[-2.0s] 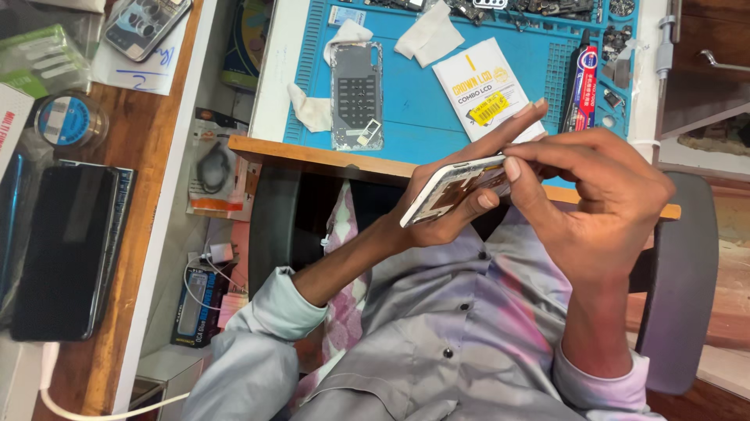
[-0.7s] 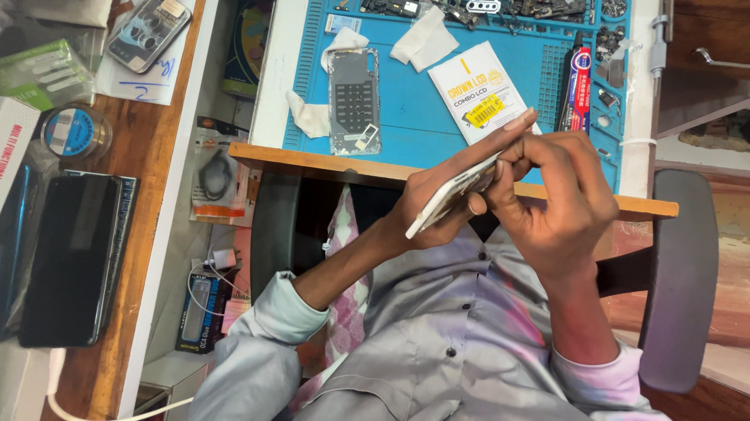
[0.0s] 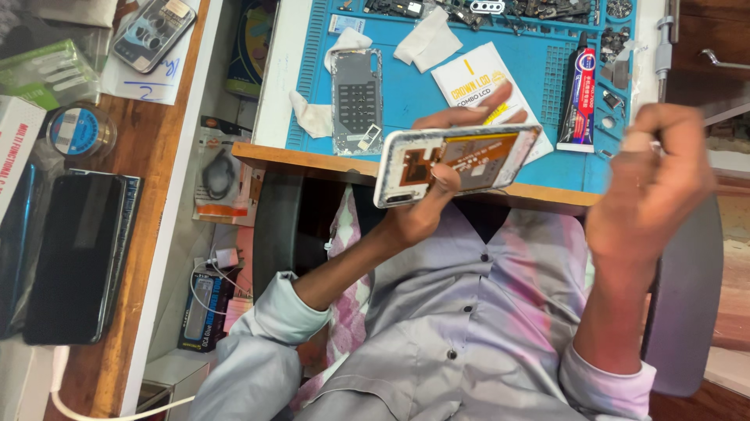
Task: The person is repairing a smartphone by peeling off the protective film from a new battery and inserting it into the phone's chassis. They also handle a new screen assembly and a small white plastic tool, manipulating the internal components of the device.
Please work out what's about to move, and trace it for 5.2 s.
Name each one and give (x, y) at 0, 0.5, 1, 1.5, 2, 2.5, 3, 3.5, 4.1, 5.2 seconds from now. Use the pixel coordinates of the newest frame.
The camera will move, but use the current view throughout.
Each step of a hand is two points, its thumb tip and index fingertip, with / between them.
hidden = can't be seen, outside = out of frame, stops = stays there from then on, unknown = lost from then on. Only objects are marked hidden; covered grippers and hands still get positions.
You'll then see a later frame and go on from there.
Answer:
opened white smartphone with exposed battery: (457, 164) (460, 181) (461, 186) (459, 180) (457, 183) (458, 189) (457, 188) (457, 180) (467, 190) (462, 187)
left hand: (447, 179)/(477, 120) (467, 195)/(496, 130) (474, 217)/(500, 120) (471, 199)/(492, 120) (465, 204)/(501, 116) (469, 213)/(504, 134) (464, 204)/(497, 141) (474, 186)/(490, 143) (487, 195)/(495, 109) (485, 207)/(493, 115)
right hand: (636, 135)/(627, 145) (508, 149)/(522, 142) (497, 156)/(513, 147) (499, 142)/(516, 137) (499, 151)/(514, 136) (503, 160)/(516, 143) (500, 156)/(512, 137) (492, 155)/(507, 146) (479, 171)/(511, 158) (478, 171)/(501, 165)

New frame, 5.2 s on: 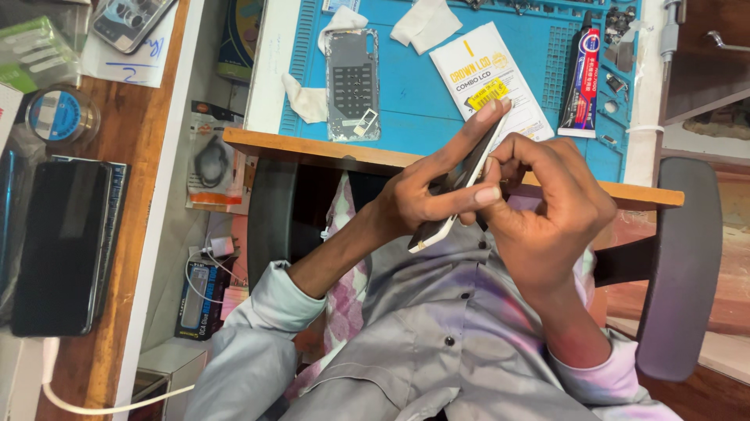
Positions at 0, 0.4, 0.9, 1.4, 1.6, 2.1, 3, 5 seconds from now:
opened white smartphone with exposed battery: (462, 178) (467, 186) (449, 173) (446, 165) (455, 179) (454, 188) (431, 175) (422, 169)
left hand: (485, 198)/(494, 101) (494, 202)/(472, 183) (436, 200)/(439, 146) (423, 170)/(456, 94) (446, 182)/(451, 137) (457, 198)/(468, 168) (433, 180)/(440, 131) (429, 162)/(425, 125)
right hand: (479, 161)/(503, 155) (501, 154)/(505, 158) (698, 160)/(682, 159) (707, 148)/(691, 142) (557, 145)/(557, 128) (497, 166)/(495, 151) (486, 149)/(487, 132) (457, 133)/(447, 131)

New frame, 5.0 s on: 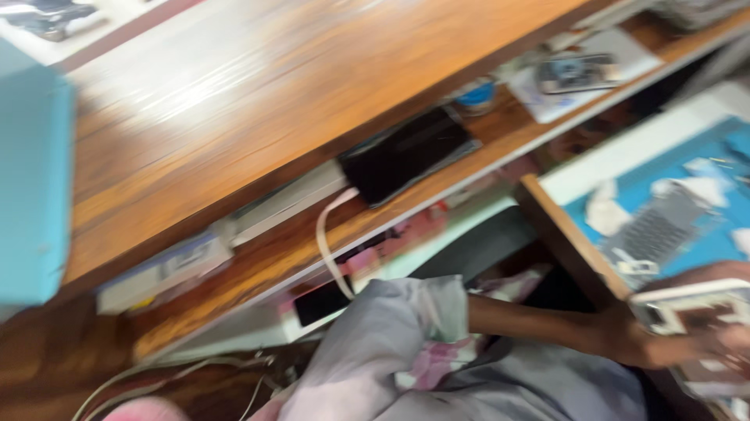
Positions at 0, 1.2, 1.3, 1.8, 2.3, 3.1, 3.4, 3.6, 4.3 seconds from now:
opened white smartphone with exposed battery: (703, 333) (741, 339) (745, 341) (744, 334) (732, 310) (721, 326) (719, 326) (719, 326) (710, 323)
left hand: (721, 334)/(743, 305) outside outside outside (726, 277)/(747, 269) outside outside outside (745, 315)/outside
right hand: (744, 340)/(729, 329) outside outside outside outside outside outside outside outside

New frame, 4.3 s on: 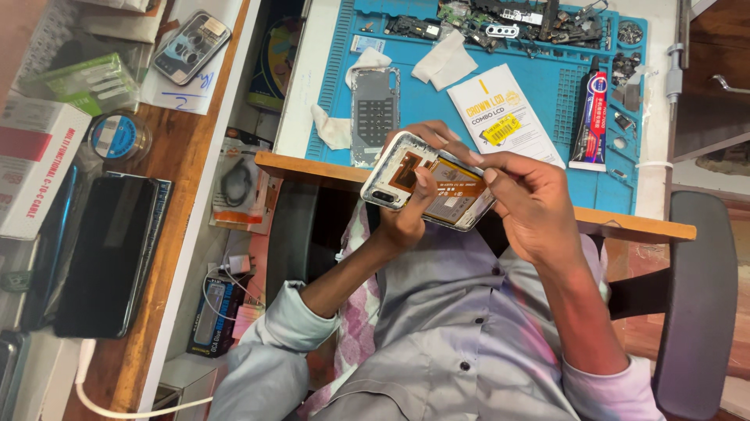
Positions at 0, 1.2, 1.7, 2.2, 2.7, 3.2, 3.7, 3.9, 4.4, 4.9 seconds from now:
opened white smartphone with exposed battery: (430, 181) (418, 175) (420, 172) (419, 174) (417, 172) (410, 168) (406, 164) (400, 162) (415, 170) (417, 171)
left hand: (427, 171)/(438, 148) (400, 147)/(430, 140) (399, 140)/(428, 140) (398, 139)/(428, 134) (392, 131)/(421, 129) (382, 121)/(415, 122) (369, 113)/(403, 114) (357, 110)/(393, 112) (381, 122)/(419, 128) (392, 135)/(425, 134)
right hand: (489, 174)/(478, 162) (479, 182)/(464, 166) (487, 183)/(462, 170) (479, 185)/(460, 169) (485, 184)/(463, 166) (467, 185)/(473, 172) (502, 195)/(501, 189) (648, 183)/(633, 178) (519, 180)/(498, 176) (480, 191)/(462, 185)

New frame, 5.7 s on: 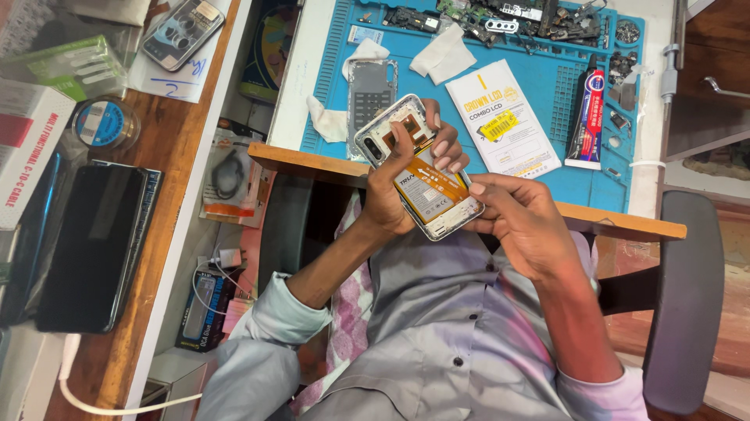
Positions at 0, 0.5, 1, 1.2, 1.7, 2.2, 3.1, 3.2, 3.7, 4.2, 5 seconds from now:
left hand: (395, 132)/(429, 128) (393, 131)/(430, 129) (391, 125)/(427, 128) (395, 133)/(431, 131) (391, 130)/(430, 134) (390, 127)/(427, 129) (388, 119)/(427, 126) stops

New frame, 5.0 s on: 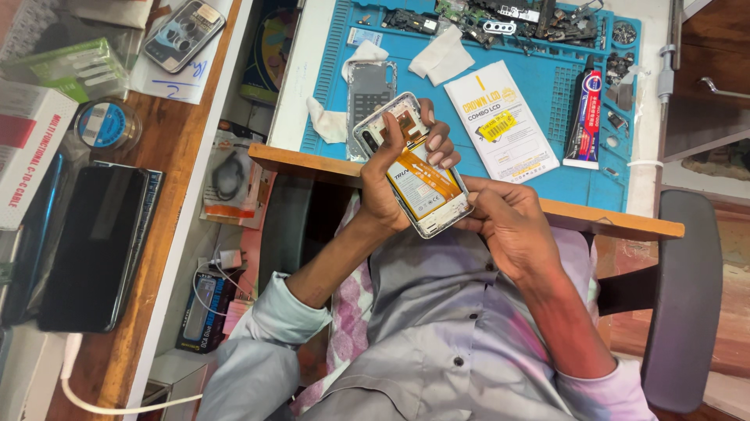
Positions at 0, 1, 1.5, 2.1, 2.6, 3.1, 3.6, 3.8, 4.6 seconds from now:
opened white smartphone with exposed battery: (414, 165) (412, 162) (406, 159) (406, 158) (397, 153) (410, 161) (407, 161) (406, 159) (414, 165)
left hand: (384, 116)/(423, 124) (378, 111)/(418, 121) (366, 113)/(413, 115) (359, 109)/(409, 113) (349, 100)/(392, 103) (372, 107)/(408, 113) (391, 122)/(416, 120) (396, 121)/(416, 120) (401, 122)/(421, 122)
right hand: (473, 195)/(450, 181) (474, 189)/(458, 177) (464, 184)/(469, 177) (479, 185)/(473, 179) (672, 171)/(663, 183) unknown

